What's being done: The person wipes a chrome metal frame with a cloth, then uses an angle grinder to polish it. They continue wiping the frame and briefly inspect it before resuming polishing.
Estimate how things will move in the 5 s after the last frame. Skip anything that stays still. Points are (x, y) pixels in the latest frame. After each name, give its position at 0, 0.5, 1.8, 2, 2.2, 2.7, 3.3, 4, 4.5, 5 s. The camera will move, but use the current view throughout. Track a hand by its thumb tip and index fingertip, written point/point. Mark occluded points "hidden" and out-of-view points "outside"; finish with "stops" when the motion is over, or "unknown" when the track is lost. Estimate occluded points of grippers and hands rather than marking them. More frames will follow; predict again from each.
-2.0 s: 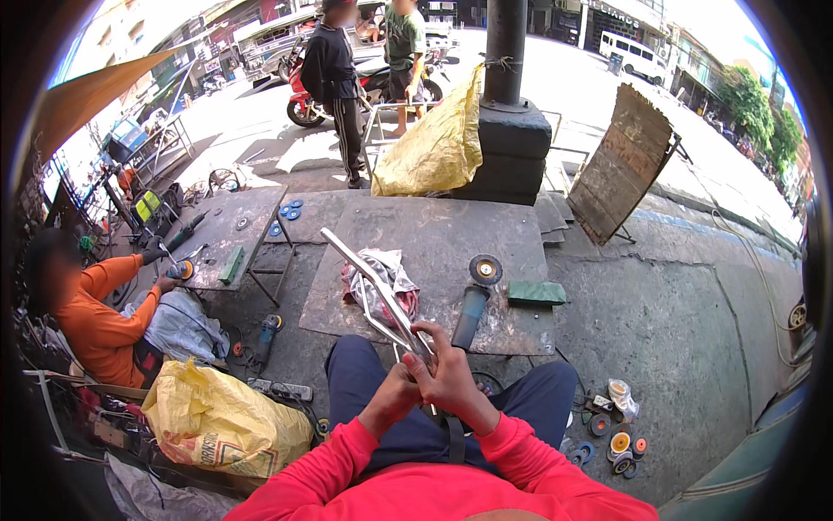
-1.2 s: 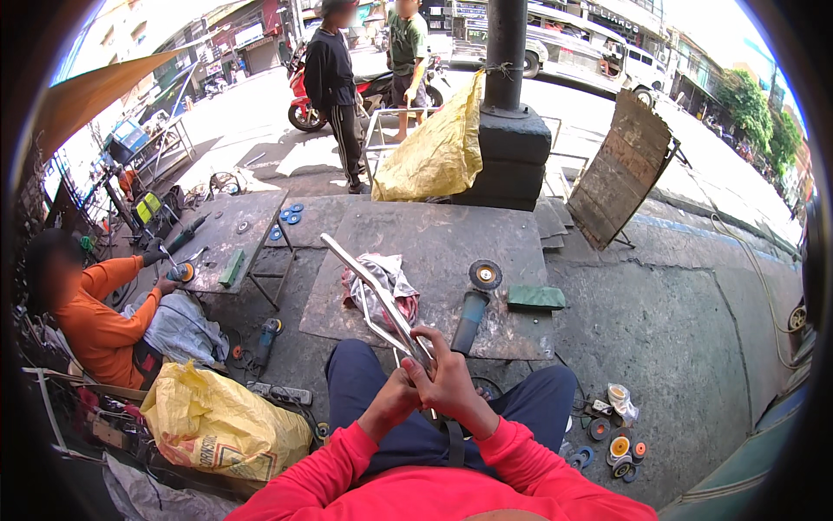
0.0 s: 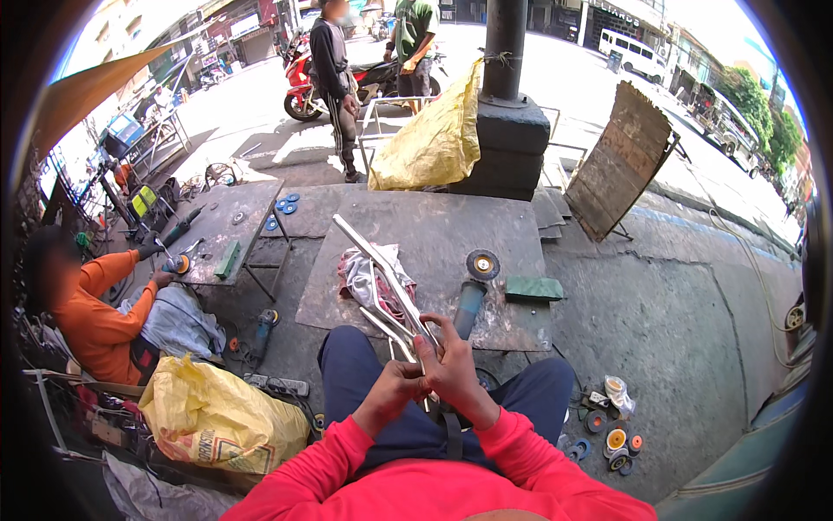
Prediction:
chrome metal frame: (398, 314) (409, 317) (441, 326) (443, 327) (437, 337) (438, 329) (553, 329) (539, 312) (479, 323) (411, 272)
white and red cloth: (375, 280) (375, 280) (375, 280) (375, 280) (375, 280) (375, 280) (379, 280) (234, 384) (237, 435) (237, 435)
left hand: (430, 381)/(431, 382) (375, 325)/(375, 339) (394, 322)/(393, 327) (394, 318)/(395, 322) (390, 318)/(394, 321) (398, 304)/(396, 307) (381, 283)/(374, 273) (217, 380)/(209, 375) (227, 382)/(212, 374) (434, 333)/(427, 320)
right hand: (421, 339)/(425, 320) (438, 325)/(442, 309) (480, 342)/(475, 345) (485, 344)/(477, 351) (472, 350)/(467, 365) (475, 351)/(478, 371) (597, 349)/(580, 364) (613, 312)/(587, 322) (556, 311)/(526, 329) (425, 239)/(420, 264)

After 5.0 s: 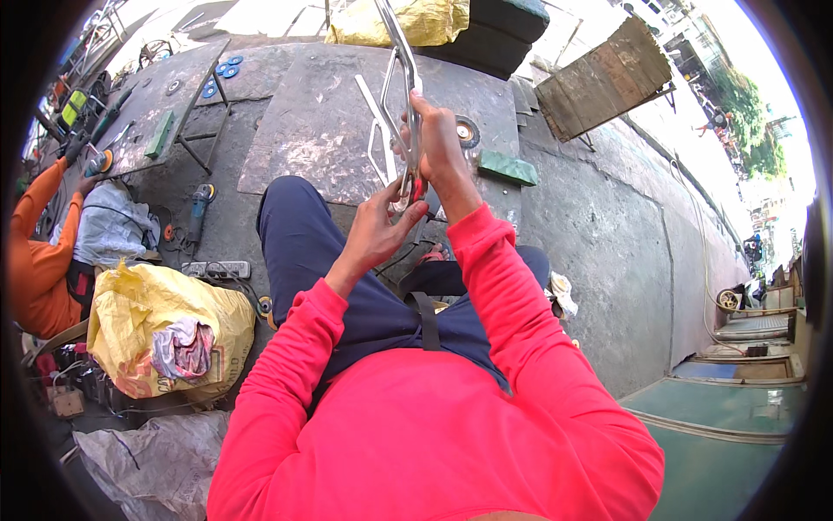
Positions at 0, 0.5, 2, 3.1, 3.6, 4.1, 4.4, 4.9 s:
chrome metal frame: (397, 124) (376, 133) (329, 153) (346, 143) stops
blue angle grinder: (461, 146) (461, 146) (461, 146) (461, 146) (461, 146) (461, 146) (461, 146) (448, 163)
left hand: (420, 199)/(407, 183) (372, 215)/(366, 207) (301, 210)/(312, 206) (345, 197)/(336, 208) (375, 193)/(353, 189) (366, 194)/(359, 185) (358, 188)/(359, 182) (435, 218)/(410, 186)
right hand: (420, 88)/(408, 116) (389, 131)/(384, 149) (416, 232)/(413, 241) (423, 232)/(420, 241) (420, 236)/(419, 245) (421, 236)/(422, 242) (449, 205)/(450, 213) (449, 176)/(447, 188)

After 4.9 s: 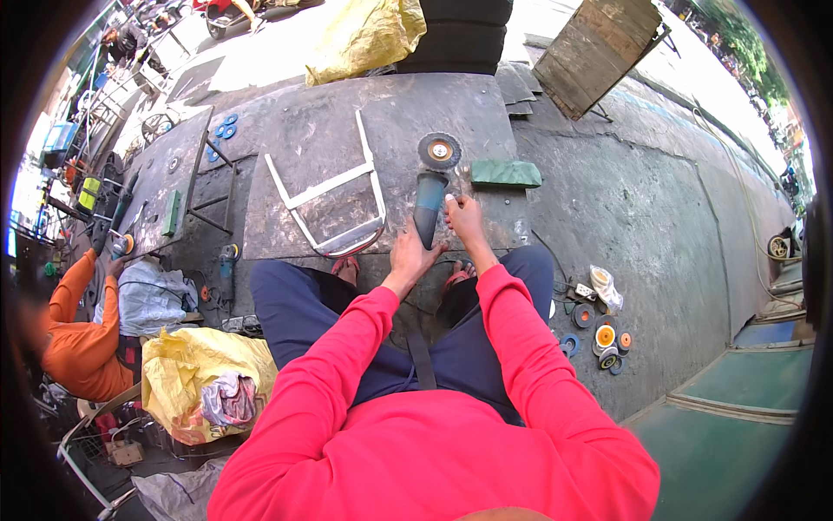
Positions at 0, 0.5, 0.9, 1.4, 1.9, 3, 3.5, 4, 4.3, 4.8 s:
blue angle grinder: (431, 190) (427, 188) (448, 194) (506, 185) (529, 199) (528, 195) (516, 200) (520, 207) (522, 197) (505, 202)
left hand: (438, 246)/(405, 218) (429, 240)/(407, 222) (456, 241)/(445, 235) (506, 244)/(490, 231) (524, 253)/(505, 244) (521, 267)/(508, 241) (529, 263)/(515, 255) (534, 270)/(517, 262) (520, 269)/(496, 245) (353, 221)/(330, 227)
right hand: (447, 197)/(449, 208) (431, 202)/(429, 218) (457, 193)/(431, 203) (523, 182)/(490, 174) (541, 195)/(517, 186) (509, 201)/(525, 197) (500, 209)/(523, 204) (505, 214)/(528, 212) (503, 204)/(515, 201) (490, 209)/(496, 206)

